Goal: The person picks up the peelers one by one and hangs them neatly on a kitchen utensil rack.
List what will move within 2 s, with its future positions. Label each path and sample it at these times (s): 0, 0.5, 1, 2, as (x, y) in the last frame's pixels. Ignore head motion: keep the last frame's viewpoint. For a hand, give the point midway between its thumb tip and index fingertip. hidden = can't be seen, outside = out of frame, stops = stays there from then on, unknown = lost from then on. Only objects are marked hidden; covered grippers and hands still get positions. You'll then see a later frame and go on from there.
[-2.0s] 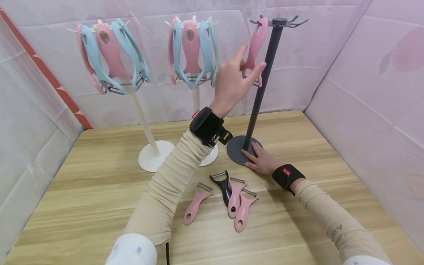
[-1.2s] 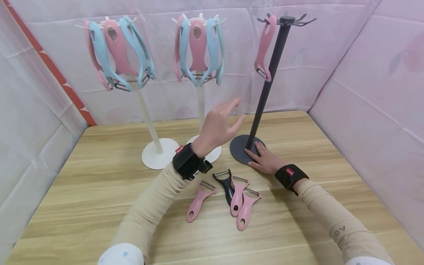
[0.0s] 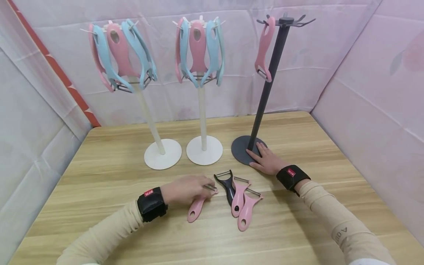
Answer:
pink peeler: (199, 202) (198, 208) (218, 186) hidden
left hand: (215, 202) (207, 204) (223, 188) unknown

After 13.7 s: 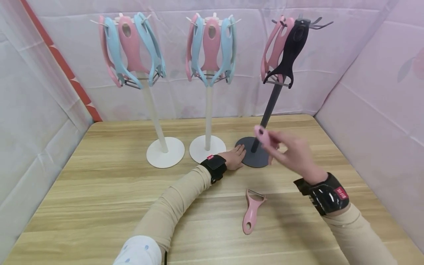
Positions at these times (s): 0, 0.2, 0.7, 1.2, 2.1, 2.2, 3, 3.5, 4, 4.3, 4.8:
pink peeler: (266, 141) (283, 116) (320, 53) (311, 52) stops
pink peeler: (252, 211) (252, 211) (252, 211) (252, 211) (252, 211) (252, 211) (252, 218) (252, 218) (253, 211) (258, 194) (279, 145)
right hand: (272, 141) (289, 113) (326, 49) (317, 48) (262, 150) (258, 166) (256, 218) (260, 216) (258, 211) (260, 197) (281, 146)

